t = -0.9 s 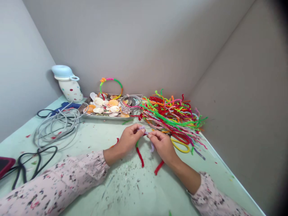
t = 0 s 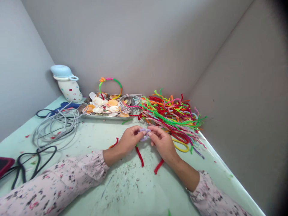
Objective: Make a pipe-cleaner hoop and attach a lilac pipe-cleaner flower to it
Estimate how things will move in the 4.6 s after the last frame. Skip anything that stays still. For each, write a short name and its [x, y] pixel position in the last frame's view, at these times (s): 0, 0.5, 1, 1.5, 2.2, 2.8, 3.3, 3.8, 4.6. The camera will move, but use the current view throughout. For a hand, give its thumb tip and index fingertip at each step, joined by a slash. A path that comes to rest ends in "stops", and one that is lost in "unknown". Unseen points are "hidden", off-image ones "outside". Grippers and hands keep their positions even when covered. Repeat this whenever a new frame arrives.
left hand: [146, 132]/[144, 136] [148, 134]/[147, 134] [148, 138]/[148, 133] [147, 135]/[147, 137] [144, 134]/[141, 137] [147, 136]/[144, 139] [146, 138]/[146, 140] [146, 132]/[142, 136] [147, 138]/[147, 140]
right hand: [149, 133]/[147, 128] [149, 131]/[150, 131] [150, 131]/[151, 132] [150, 132]/[149, 131] [150, 136]/[146, 132] [152, 137]/[148, 135] [151, 138]/[153, 142] [154, 136]/[148, 130] [152, 136]/[153, 141]

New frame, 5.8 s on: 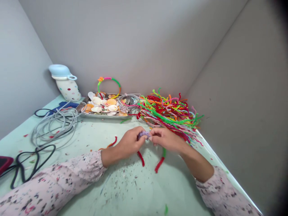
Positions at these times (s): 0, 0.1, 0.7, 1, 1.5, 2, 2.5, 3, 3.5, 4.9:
lilac pipe-cleaner flower: [145, 134] [144, 133] [144, 136] [145, 130] [147, 131] [146, 132] [146, 133] [146, 134] [150, 129] [148, 130]
left hand: [145, 137]/[143, 139] [146, 134]/[143, 138] [147, 139]/[146, 140] [148, 135]/[146, 133] [147, 134]/[145, 132] [145, 131]/[145, 131] [146, 133]/[145, 133] [147, 132]/[145, 132] [143, 132]/[142, 133] [148, 133]/[144, 135]
right hand: [151, 140]/[150, 141] [151, 137]/[150, 138] [148, 136]/[148, 136] [149, 130]/[150, 132] [148, 133]/[147, 131] [147, 133]/[147, 133] [146, 134]/[146, 133] [145, 135]/[144, 135] [150, 129]/[148, 129] [147, 135]/[145, 129]

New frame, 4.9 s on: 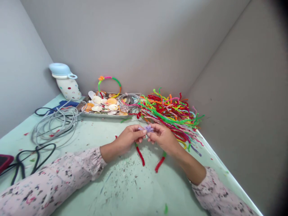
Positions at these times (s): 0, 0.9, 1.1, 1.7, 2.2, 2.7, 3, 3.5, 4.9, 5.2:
lilac pipe-cleaner flower: [148, 129] [149, 133] [149, 133] [149, 141] [148, 135] [149, 142] [147, 132] stops
left hand: [148, 132]/[145, 134] [148, 135]/[148, 137] [148, 134]/[148, 136] [151, 140]/[149, 143] [148, 135]/[147, 137] [149, 140]/[146, 141] [146, 136]/[145, 137] [147, 134]/[146, 135] [144, 133]/[148, 131] [144, 133]/[149, 133]
right hand: [147, 134]/[145, 128] [149, 139]/[146, 131] [151, 134]/[148, 129] [149, 137]/[147, 139] [151, 132]/[150, 130] [151, 138]/[144, 139] [148, 134]/[144, 128] [148, 130]/[147, 132] unknown

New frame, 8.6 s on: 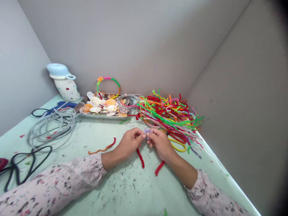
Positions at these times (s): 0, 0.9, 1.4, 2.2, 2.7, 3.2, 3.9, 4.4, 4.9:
lilac pipe-cleaner flower: [147, 133] [146, 137] [143, 143] [144, 139] [145, 137] [144, 136] [147, 134] [148, 136] [147, 137]
left hand: [146, 135]/[144, 138] [145, 135]/[144, 134] [147, 135]/[145, 138] [145, 133]/[143, 136] [145, 131]/[143, 134] [144, 129]/[142, 135] [145, 136]/[145, 134] stops
right hand: [147, 133]/[146, 134] [145, 137]/[146, 139] [144, 141]/[145, 143] [145, 138]/[145, 139] [146, 136]/[146, 138] [147, 135]/[146, 136] [146, 135]/[146, 136] [147, 136]/[147, 138] [147, 136]/[148, 139]

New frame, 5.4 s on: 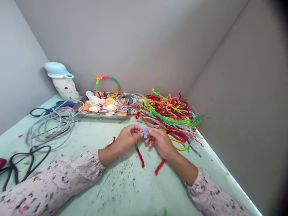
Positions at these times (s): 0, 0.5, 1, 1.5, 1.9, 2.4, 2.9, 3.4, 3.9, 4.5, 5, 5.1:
left hand: [145, 134]/[143, 132] [144, 134]/[147, 129] [145, 134]/[146, 135] [145, 132]/[144, 135] [145, 132]/[143, 134] [145, 134]/[146, 136] [144, 134]/[144, 135] [143, 133]/[144, 134] [145, 135]/[145, 138] stops
right hand: [148, 131]/[146, 133] [147, 133]/[145, 126] [148, 132]/[148, 130] [146, 133]/[146, 138] [145, 134]/[143, 139] [149, 131]/[149, 133] [147, 133]/[148, 137] [148, 131]/[147, 134] [149, 132]/[148, 132] [148, 131]/[148, 130] [148, 131]/[147, 129] [149, 130]/[147, 128]

